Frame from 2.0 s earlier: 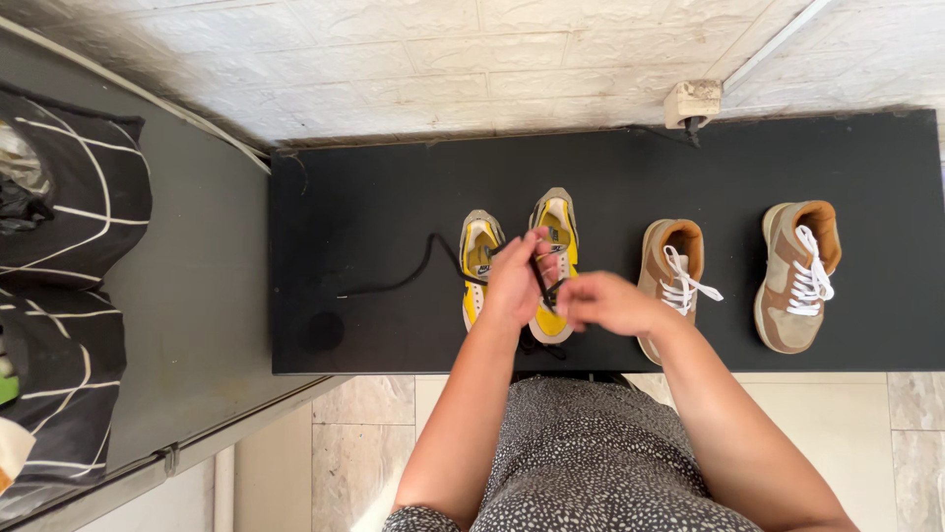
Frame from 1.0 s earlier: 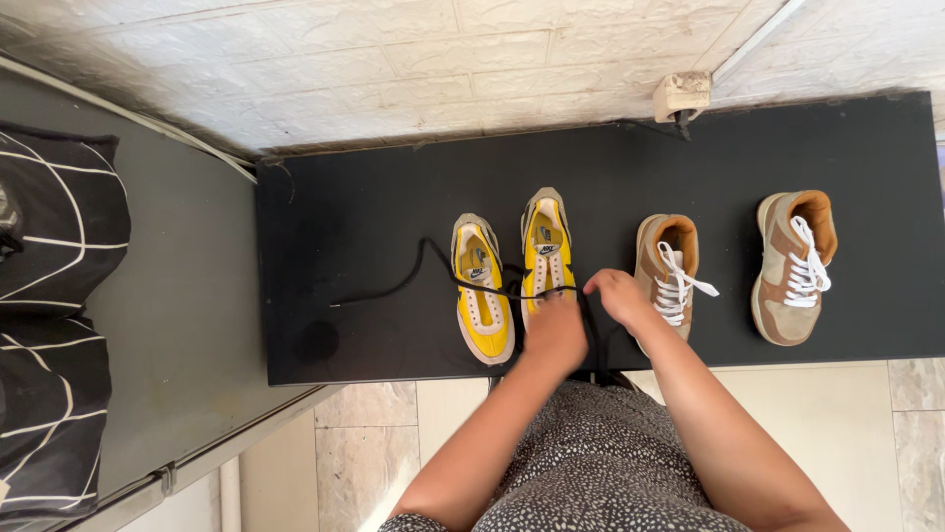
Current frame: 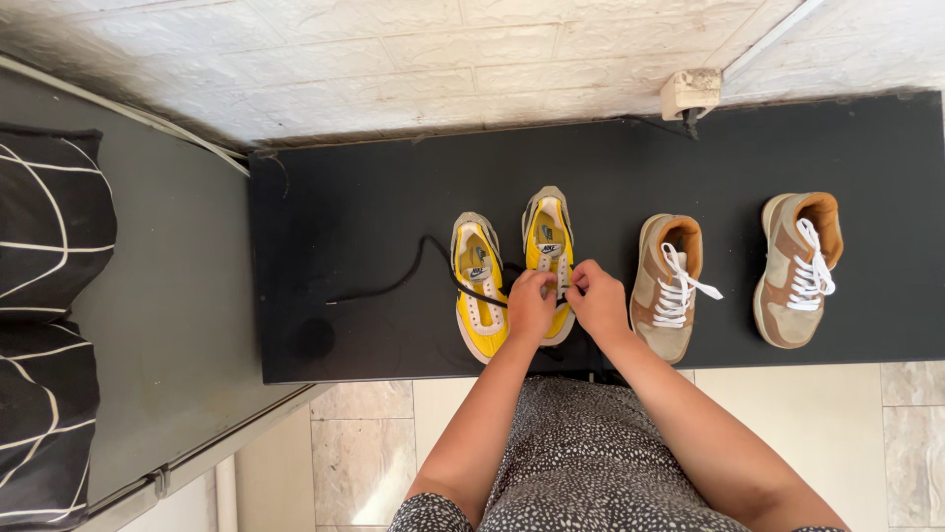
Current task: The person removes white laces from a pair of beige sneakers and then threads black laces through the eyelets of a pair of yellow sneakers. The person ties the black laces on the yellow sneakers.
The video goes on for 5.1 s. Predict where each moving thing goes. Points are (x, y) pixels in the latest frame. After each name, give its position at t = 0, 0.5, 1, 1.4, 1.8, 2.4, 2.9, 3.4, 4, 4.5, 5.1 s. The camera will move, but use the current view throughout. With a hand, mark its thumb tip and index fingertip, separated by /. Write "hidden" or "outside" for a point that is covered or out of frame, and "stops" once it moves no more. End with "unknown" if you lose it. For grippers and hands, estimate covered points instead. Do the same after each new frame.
black shoelace: (502, 303) (501, 304) (546, 311) (533, 293) (521, 289) (532, 291) (541, 296) (542, 297) (533, 308) (542, 296) (500, 298)
left hand: (552, 293)/(554, 280) (553, 293)/(556, 289) (539, 285)/(540, 286) (483, 251)/(489, 256) (238, 250)/(243, 253) (522, 271)/(521, 256) (522, 295)/(531, 279) (522, 293)/(524, 290) (507, 314)/(506, 304) (550, 265)/(538, 274) (305, 255)/(330, 286)
right hand: (570, 286)/(576, 278) (568, 285)/(565, 261) (565, 320)/(546, 277) (579, 309)/(551, 277) (576, 307)/(550, 280) (574, 298)/(550, 282) (542, 336)/(556, 257) (558, 335)/(551, 264) (565, 337)/(548, 267) (561, 282)/(554, 298) (573, 295)/(568, 305)

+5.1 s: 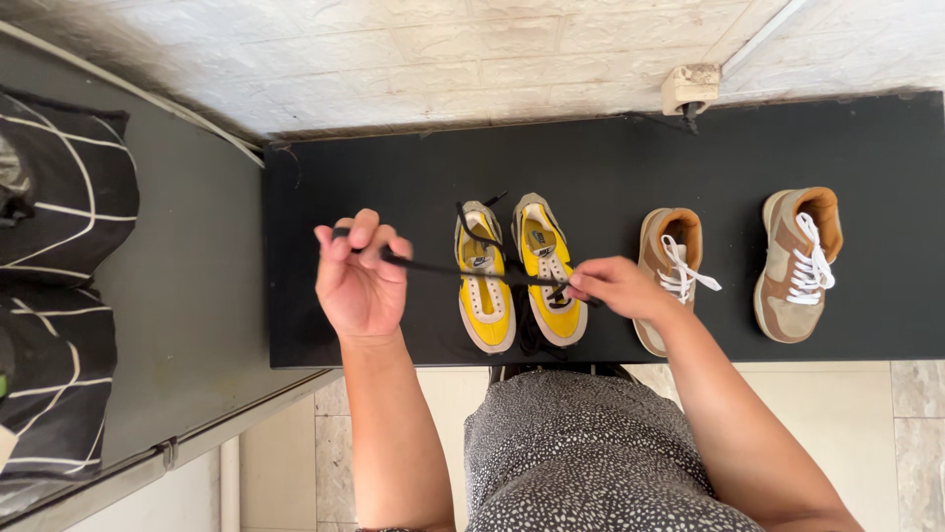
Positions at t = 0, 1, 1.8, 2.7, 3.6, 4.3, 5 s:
black shoelace: (502, 276) (522, 301) (493, 290) (549, 292) (557, 255) (560, 265) (555, 271)
left hand: (319, 223)/(341, 250) (483, 246)/(483, 270) (487, 268)/(489, 266) (558, 271)/(557, 262) (574, 309)/(570, 308) (538, 280)/(535, 274) (537, 299)/(541, 282)
right hand: (574, 281)/(570, 292) (542, 259)/(542, 256) (545, 291)/(540, 281) (563, 255)/(548, 215) (579, 262)/(580, 258) (546, 302)/(552, 303) (561, 290)/(552, 280)

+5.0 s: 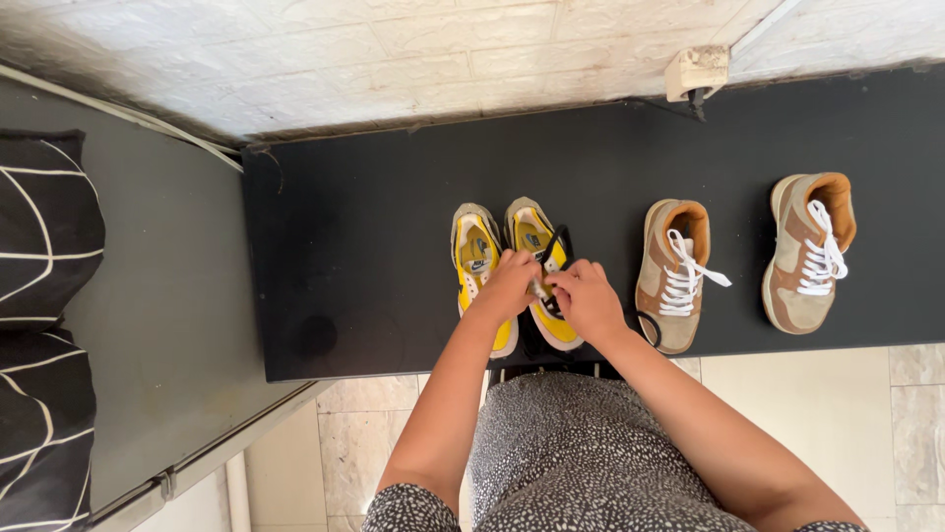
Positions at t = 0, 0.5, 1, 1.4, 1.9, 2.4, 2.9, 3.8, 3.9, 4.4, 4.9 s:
black shoelace: (552, 273) (545, 263) (563, 265) (564, 271) (547, 273) (535, 278) (554, 286) (559, 278) (562, 272) (568, 238) (569, 240)
left hand: (535, 302)/(538, 285) (531, 297)/(540, 287) (549, 311)/(548, 295) (557, 284)/(559, 283) (525, 238)/(531, 244) (428, 186)/(437, 184) (546, 259)/(528, 253) (542, 250)/(536, 248) (546, 250)/(539, 248) (553, 242)/(563, 236) (555, 254)/(561, 248)
right hand: (559, 293)/(550, 283) (551, 281)/(551, 282) (628, 151)/(612, 156) (559, 323)/(564, 292) (563, 349)/(564, 284) (565, 328)/(563, 288) (578, 261)/(570, 250) (579, 265)/(584, 256) (581, 267)/(582, 257) (569, 258)/(565, 262) (579, 259)/(579, 271)

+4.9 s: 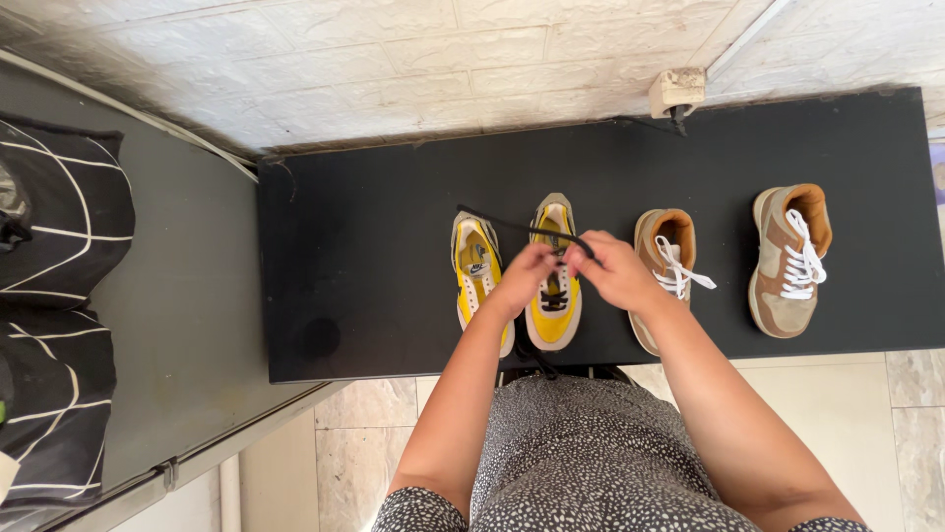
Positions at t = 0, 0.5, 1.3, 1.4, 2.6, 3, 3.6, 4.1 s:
black shoelace: (564, 244) (553, 281) (534, 271) (523, 270) (487, 295) stops
left hand: (552, 259)/(557, 253) (370, 238)/(362, 239) (477, 182)/(455, 156) (456, 181)/(431, 150) (545, 294)/(540, 294) (547, 296)/(543, 292) (554, 286)/(552, 288) (558, 286)/(557, 287)
right hand: (572, 258)/(572, 270) (699, 182)/(686, 197) (549, 291)/(546, 297) (552, 284)/(545, 262) (551, 282)/(576, 270) (568, 285)/(566, 275) stops

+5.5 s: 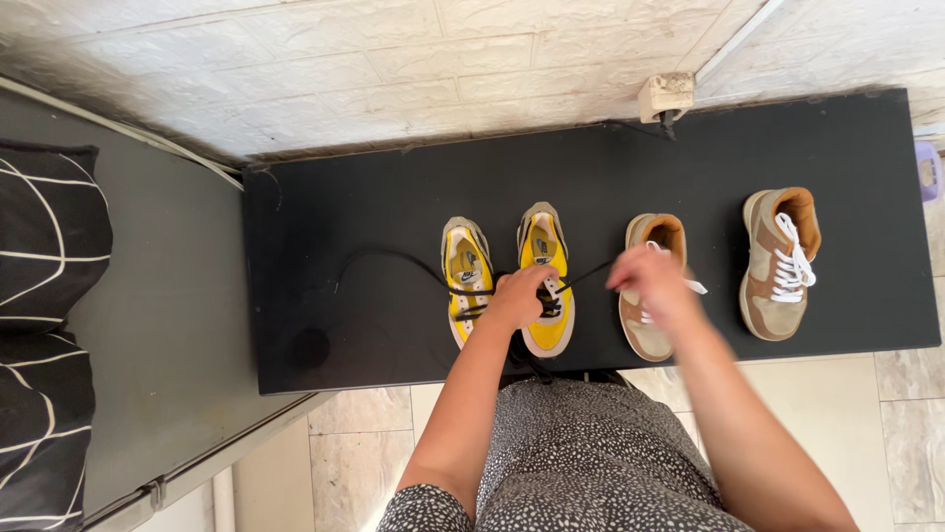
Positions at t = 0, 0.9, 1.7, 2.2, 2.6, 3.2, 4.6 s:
black shoelace: (558, 291) (563, 290) (554, 293) (553, 267) (570, 267) (560, 290) (549, 299)
left hand: (527, 303)/(554, 278) (550, 263)/(562, 279) (536, 296)/(539, 275) (554, 249)/(570, 238) (572, 259)/(586, 268) (574, 262)/(569, 278) (525, 295)/(523, 288)
right hand: (631, 262)/(619, 276) (581, 271)/(581, 269) (554, 320)/(574, 280) (533, 331)/(534, 315) (553, 298)/(567, 288) (573, 277)/(571, 268) (543, 296)/(542, 287)

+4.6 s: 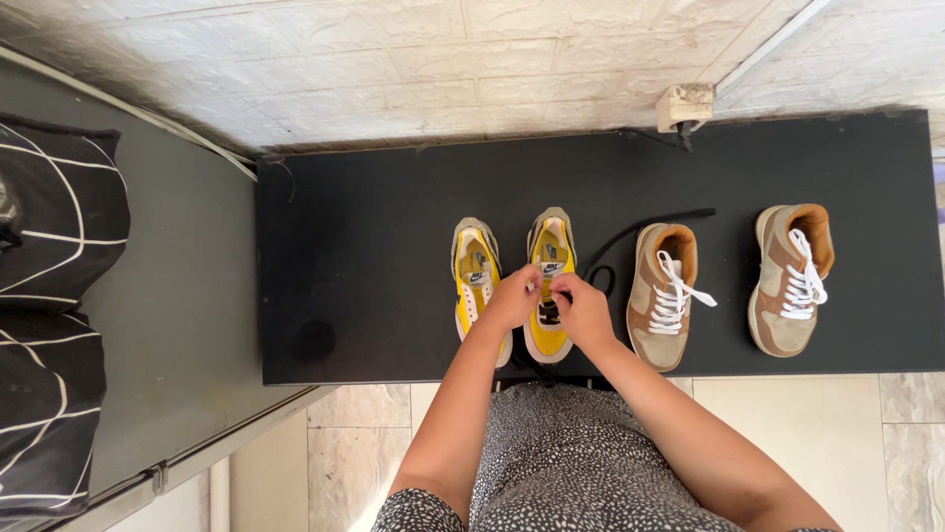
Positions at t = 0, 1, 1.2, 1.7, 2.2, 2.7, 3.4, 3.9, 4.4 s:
black shoelace: (561, 299) (558, 299) (553, 300) (547, 297) (552, 297) (556, 302) (542, 291) (546, 293) (557, 245)
left hand: (537, 293)/(535, 286) (531, 289)/(531, 272) (536, 299)/(530, 285) (489, 265)/(488, 264) (537, 286)/(520, 295) (521, 269)/(518, 274) (519, 282)/(511, 307) (535, 283)/(524, 280) (572, 253)/(576, 249)
right hand: (555, 295)/(555, 286) (547, 300)/(553, 294) (554, 304)/(550, 286) (563, 313)/(547, 288) (575, 302)/(572, 282) (547, 353)/(543, 321) (558, 300)/(569, 293) (559, 287)/(573, 280) (547, 280)/(548, 271)

